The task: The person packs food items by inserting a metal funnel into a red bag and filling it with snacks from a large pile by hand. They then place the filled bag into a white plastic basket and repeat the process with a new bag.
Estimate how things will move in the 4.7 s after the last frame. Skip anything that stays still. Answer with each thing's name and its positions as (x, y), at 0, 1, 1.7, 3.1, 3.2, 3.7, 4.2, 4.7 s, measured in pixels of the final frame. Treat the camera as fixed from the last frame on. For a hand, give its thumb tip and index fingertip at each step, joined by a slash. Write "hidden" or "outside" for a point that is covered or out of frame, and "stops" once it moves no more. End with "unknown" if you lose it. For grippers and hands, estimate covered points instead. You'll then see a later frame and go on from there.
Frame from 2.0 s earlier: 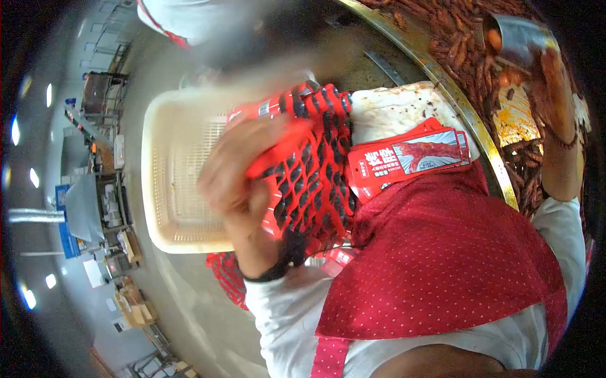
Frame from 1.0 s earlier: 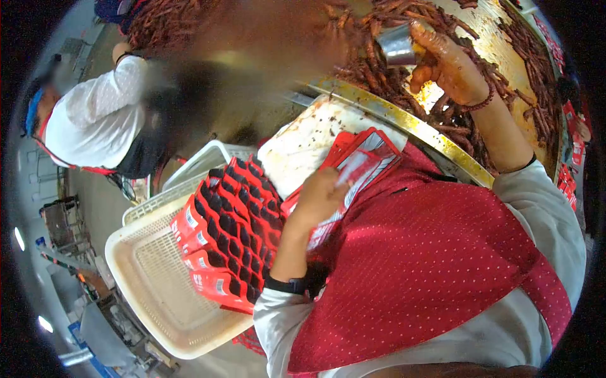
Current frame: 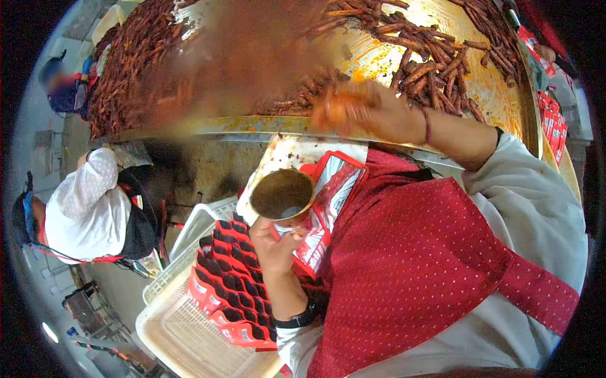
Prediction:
metal funnel: (282, 197) (310, 144) (231, 129) (306, 155) (309, 163) (287, 187) (302, 152) (294, 158)
red snack bag: (301, 241) (307, 208) (245, 366) hidden hidden hidden hidden hidden
red snack bag: hidden hidden (295, 263) (293, 214) (309, 220) (297, 236) (298, 222) (240, 330)
left hand: (301, 228)/(288, 211) (316, 190)/(309, 172) (254, 365)/(244, 365) (299, 211)/(293, 203) (314, 211)/(309, 196) (303, 215)/(293, 197) (312, 191)/(309, 176) (263, 304)/(243, 285)
right hand: (329, 112)/(323, 125) (324, 116)/(296, 91) (263, 93)/(224, 111) (307, 159)/(313, 170) (321, 207)/(328, 191) (350, 89)/(329, 82) (280, 112)/(268, 114) (302, 159)/(292, 147)

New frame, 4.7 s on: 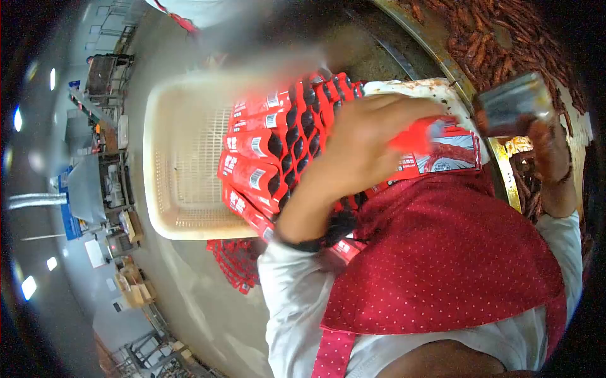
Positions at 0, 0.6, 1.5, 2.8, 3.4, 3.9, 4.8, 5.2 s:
metal funnel: (511, 104) (526, 49) (507, 99) (514, 116) (516, 91) (517, 58) (513, 90) (500, 113)
red snack bag: (445, 154) (445, 154) (449, 124) (480, 132) (481, 108) (273, 168) hidden hidden
red snack bag: hidden hidden hidden hidden hidden (439, 148) (447, 128) (463, 140)
left hand: (428, 147)/(425, 115) (429, 155)/(424, 112) (448, 132)/(451, 116) (499, 131)/(503, 124) (488, 124)/(493, 112) (297, 178)/(293, 164) (452, 131)/(451, 130) (466, 146)/(473, 133)

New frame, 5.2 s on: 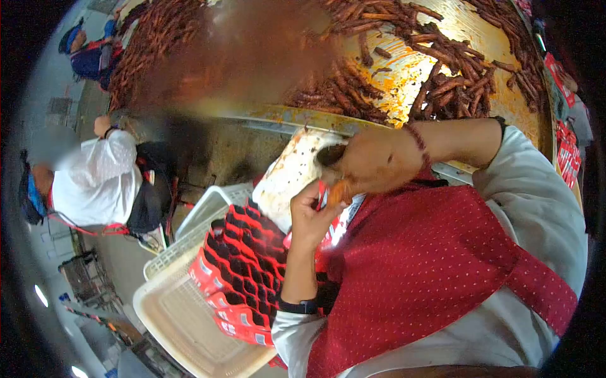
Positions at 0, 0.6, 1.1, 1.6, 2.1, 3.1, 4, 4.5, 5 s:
metal funnel: (331, 163) (299, 147) (319, 157) (298, 100) (329, 62) (315, 178) (311, 137) (285, 190) (291, 106)
red snack bag: (328, 210) (306, 203) (308, 179) (227, 327) hidden hidden hidden hidden hidden
red snack bag: hidden hidden hidden (305, 242) (329, 200) (319, 229) (309, 203) (277, 225) (192, 348)
left hand: (340, 200)/(336, 183) (312, 178)/(308, 167) (327, 185)/(309, 175) (243, 322)/(226, 317) (334, 192)/(326, 184) (324, 210)/(317, 192) (324, 177)/(318, 159) (297, 218)/(277, 191) (208, 339)/(196, 333)
right hand: (343, 204)/(350, 184) (331, 63)/(336, 69) (326, 193)/(307, 160) (314, 84)/(297, 86) (351, 40)/(336, 59) (326, 137)/(336, 153) (327, 126)/(305, 106) (320, 238)/(314, 204) (313, 92)/(301, 106)

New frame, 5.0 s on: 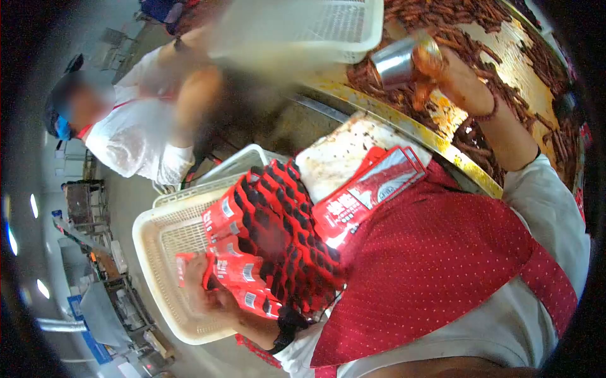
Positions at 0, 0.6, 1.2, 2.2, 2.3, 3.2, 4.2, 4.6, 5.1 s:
metal funnel: (398, 62) (435, 51) (392, 95) (354, 135) (354, 131) (355, 126) (433, 52) (418, 72) (400, 127)
red snack bag: (367, 192) (383, 168) (349, 168) (354, 151) (350, 151) (287, 195) hidden hidden hidden
red snack bag: hidden hidden hidden hidden hidden (344, 208) (382, 178) (383, 183) (371, 184)
left hand: (213, 269)/(202, 259) (377, 169)/(371, 164) (352, 175)/(347, 175) (355, 167)/(350, 146) (354, 163)/(352, 148) (339, 173)/(330, 148) (377, 170)/(371, 163) (385, 185)/(381, 182) (384, 173)/(384, 157)
right hand: (421, 54)/(398, 69) (454, 44)/(436, 52) (411, 77)/(385, 84) (377, 80)/(388, 82) (377, 85)/(385, 91) (358, 158)/(366, 145) (450, 40)/(434, 52) (429, 57)/(419, 76) (401, 152)/(421, 151)

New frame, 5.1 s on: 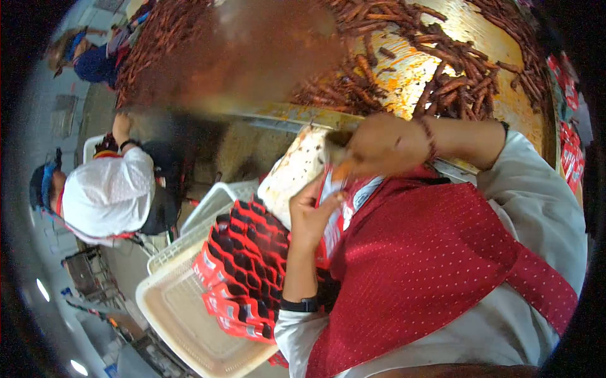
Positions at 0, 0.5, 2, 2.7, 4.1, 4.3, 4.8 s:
metal funnel: (338, 149) (311, 167) (306, 159) (339, 43) (288, 169) (288, 156) (334, 116)
red snack bag: (330, 208) (316, 220) (289, 214) hidden hidden hidden hidden
red snack bag: hidden (352, 193) (352, 193) (352, 193) (317, 218) (317, 209) (324, 174)
left hand: (339, 196)/(335, 179) (321, 202)/(314, 183) (300, 221)/(288, 197) (343, 209)/(318, 179) (307, 195)/(299, 172) (302, 180)/(296, 162) (341, 149)/(337, 135)
right hand: (343, 182)/(370, 166) (367, 101)/(374, 94) (334, 207)/(364, 164) (351, 28)/(342, 55) (341, 54)/(336, 66) (365, 70)/(376, 68) (343, 101)/(338, 89)

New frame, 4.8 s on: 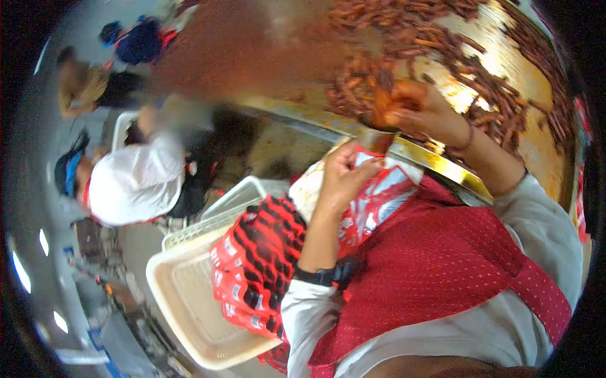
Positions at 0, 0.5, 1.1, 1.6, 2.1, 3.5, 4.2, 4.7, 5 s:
metal funnel: (377, 134) (337, 196) (372, 104) (393, 101) (386, 148) (377, 162) (378, 93) (419, 75) (390, 122)
red snack bag: (360, 184) (305, 238) (224, 297) hidden hidden hidden hidden hidden hidden
red snack bag: (390, 197) (390, 197) (390, 197) (382, 199) (347, 188) (366, 191) (225, 291) hidden hidden
red snack bag: hidden hidden hidden hidden (385, 211) (385, 211) (385, 211) (378, 202) (357, 206)
left hand: (378, 164)/(377, 151) (306, 249)/(304, 221) (354, 232)/(336, 200) (380, 220)/(376, 207) (357, 194)/(354, 181) (380, 191)/(378, 181) (256, 269)/(241, 259) (369, 199)/(366, 193) (360, 205)/(360, 208)
right hand: (389, 124)/(385, 112) (346, 233)/(361, 214) (381, 92)/(370, 117) (404, 94)/(395, 114) (387, 153)/(383, 166) (405, 192)/(394, 176) (419, 83)/(384, 63) (436, 57)/(418, 69) (400, 99)/(389, 122)

